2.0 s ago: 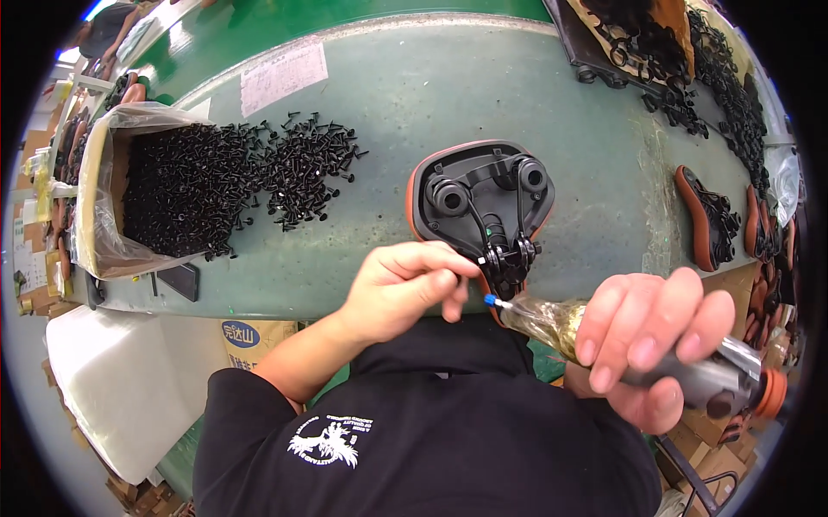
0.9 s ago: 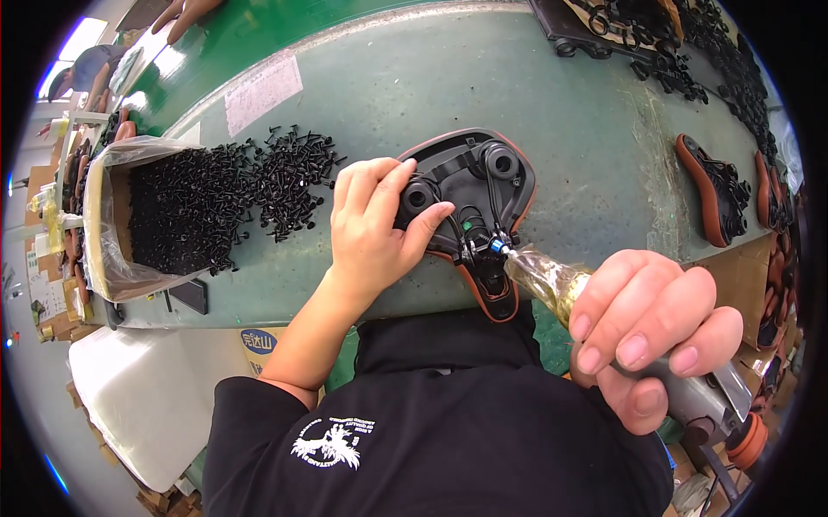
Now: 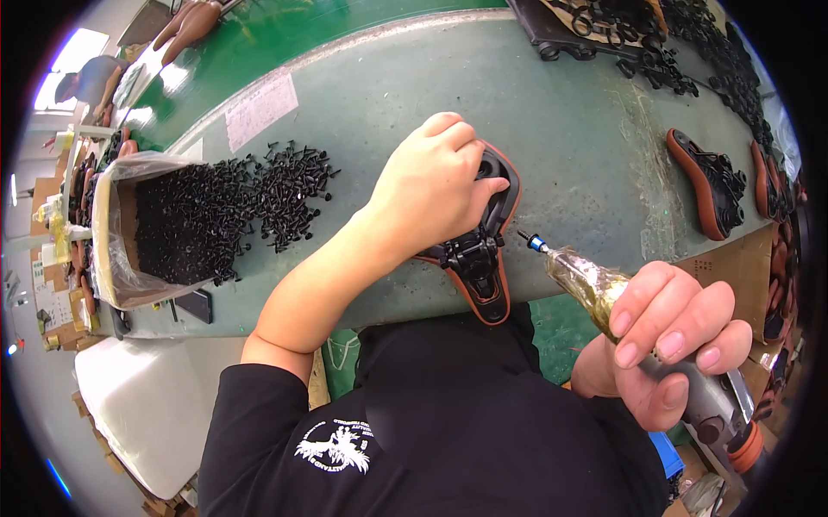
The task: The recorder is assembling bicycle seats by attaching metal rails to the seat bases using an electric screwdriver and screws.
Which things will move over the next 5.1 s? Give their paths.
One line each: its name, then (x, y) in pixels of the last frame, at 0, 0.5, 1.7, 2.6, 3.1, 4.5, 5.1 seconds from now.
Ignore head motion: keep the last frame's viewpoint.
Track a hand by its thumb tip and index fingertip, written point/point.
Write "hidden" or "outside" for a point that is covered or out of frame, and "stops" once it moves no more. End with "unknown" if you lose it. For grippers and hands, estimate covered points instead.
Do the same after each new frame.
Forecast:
powered screwdriver with orange collar: (660, 346) (549, 287) (359, 230) (567, 359) (648, 336) (522, 193) (653, 230)
brown bicycle seat with spring rails: (472, 226) (461, 213) (465, 229) (451, 216) (451, 216) (458, 247) (462, 212)
small black screw: (523, 235) (394, 230) hidden hidden hidden hidden hidden
left hand: (496, 189)/(479, 156) (423, 224)/(407, 173) (432, 217)/(409, 184) (426, 289)/(439, 266) (468, 295)/(479, 275) (471, 215)/(474, 182) (436, 179)/(444, 142)
right hand: (662, 406)/(696, 371) (586, 321)/(613, 240) (357, 216)/(339, 182) (585, 434)/(659, 397) (625, 381)/(687, 334) (483, 186)/(511, 154) (625, 208)/(642, 139)

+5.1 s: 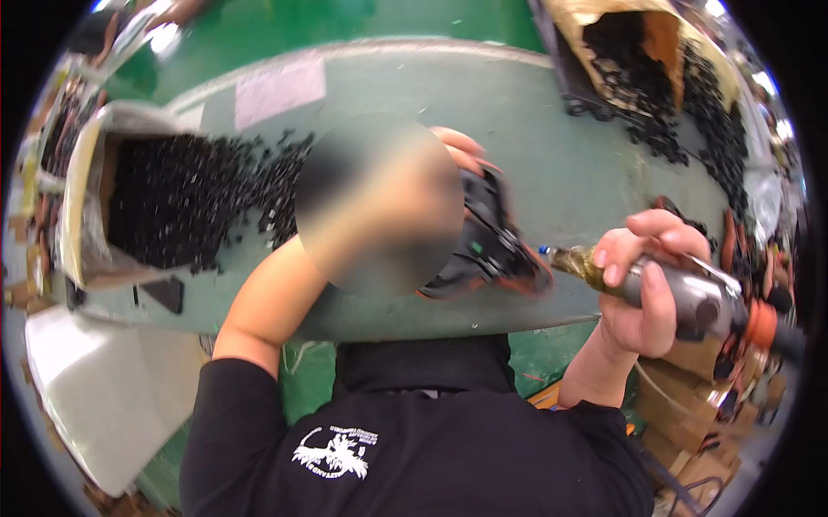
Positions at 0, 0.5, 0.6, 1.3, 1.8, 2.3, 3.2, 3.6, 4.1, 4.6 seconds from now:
powered screwdriver with orange collar: (666, 291) (686, 259) (684, 241) (563, 308) (634, 447) (660, 409) (636, 372) (509, 311) (454, 271) (650, 388)
brown bicycle seat with spring rails: (472, 239) (219, 18) stops
brown bicycle seat with spring rails: (683, 232) (683, 232) (683, 232) (477, 251) (468, 244) (468, 244) (480, 247) (475, 250) (483, 258) (457, 244)
left hand: (457, 205)/(473, 171) (285, 196)/(275, 191) (300, 227)/(291, 212) (324, 204)/(323, 199) (419, 322)/(438, 309) (442, 330)/(454, 316) (455, 234)/(447, 207) (446, 244)/(438, 212) (457, 238)/(439, 208) (329, 194)/(328, 186)
right hand: (648, 271)/(673, 226) (687, 238)/(689, 238) (683, 222)/(684, 222) (529, 340)/(525, 321) (579, 449)/(638, 423) (570, 436)/(627, 410) (610, 375)/(656, 358) (493, 304)/(526, 263) (426, 247)/(435, 243) (534, 355)/(570, 338)

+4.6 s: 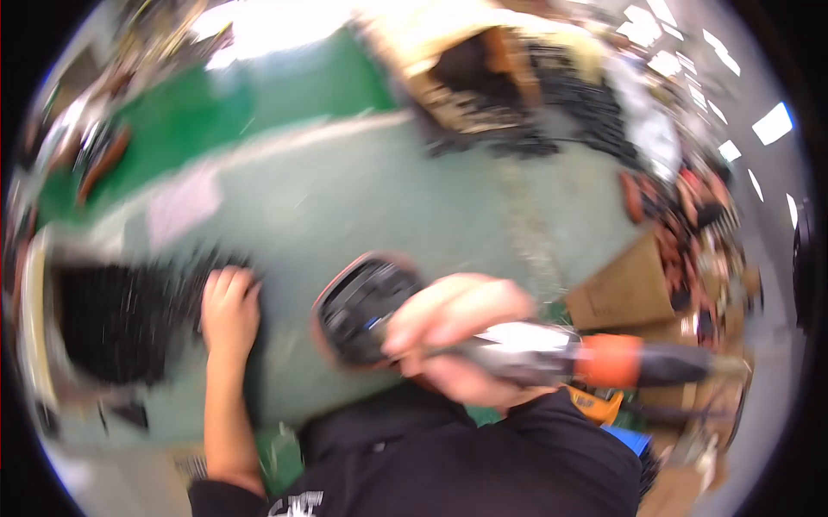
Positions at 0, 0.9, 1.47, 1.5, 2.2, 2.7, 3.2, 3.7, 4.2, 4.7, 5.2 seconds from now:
powered screwdriver with orange collar: (505, 352) (601, 350) (548, 309) (545, 306) (463, 294) (550, 275) (436, 251) (367, 267) stops
brown bicycle seat with spring rails: (369, 310) (369, 310) (373, 328) (376, 328) (392, 336) (354, 275) (71, 168) stops
left hand: (251, 287)/(248, 280) (408, 334)/(417, 354) (378, 299)/(390, 268) (382, 300)/(390, 271) (398, 306)/(397, 281) (335, 250)/(334, 222) (219, 251)/(212, 239) (294, 342)/(292, 334) (298, 341)/(294, 330) (299, 348)/(302, 328) (298, 357)/(291, 324)
right hand: (427, 367)/(441, 342) (561, 388)/(588, 355) (519, 320)/(537, 282) (510, 316)/(528, 277) (411, 296)/(424, 278) (521, 270)/(524, 233) (425, 259)/(428, 231) (421, 306)/(415, 289) (495, 289)/(499, 271) (498, 302)/(500, 285) (478, 305)/(487, 281)

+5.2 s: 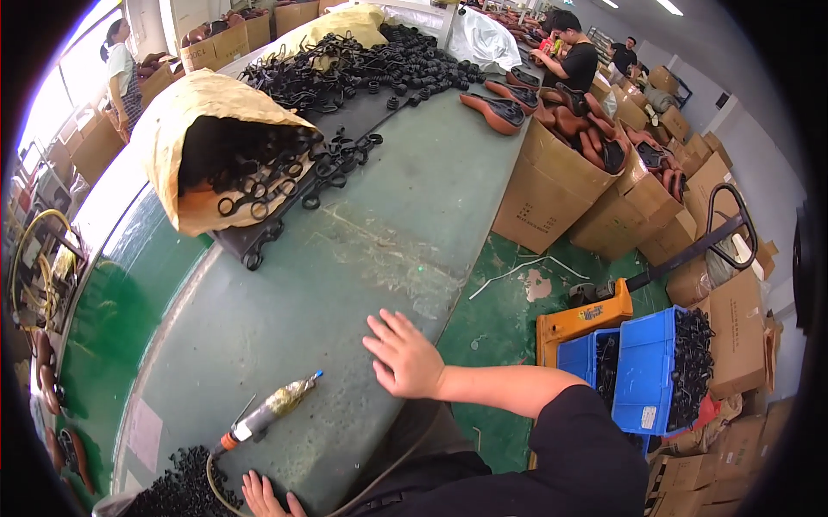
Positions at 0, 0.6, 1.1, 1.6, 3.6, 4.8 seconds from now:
left hand: (287, 494)/(261, 478) (287, 495)/(270, 486) (336, 445)/(321, 433) (457, 376)/(445, 373) (475, 208)/(460, 211) (477, 130)/(460, 140)
right hand: (378, 365)/(368, 341) (387, 379)/(366, 353) (506, 332)/(493, 324) (595, 311)/(583, 306) (661, 57)/(655, 56) (556, 118)/(552, 118)

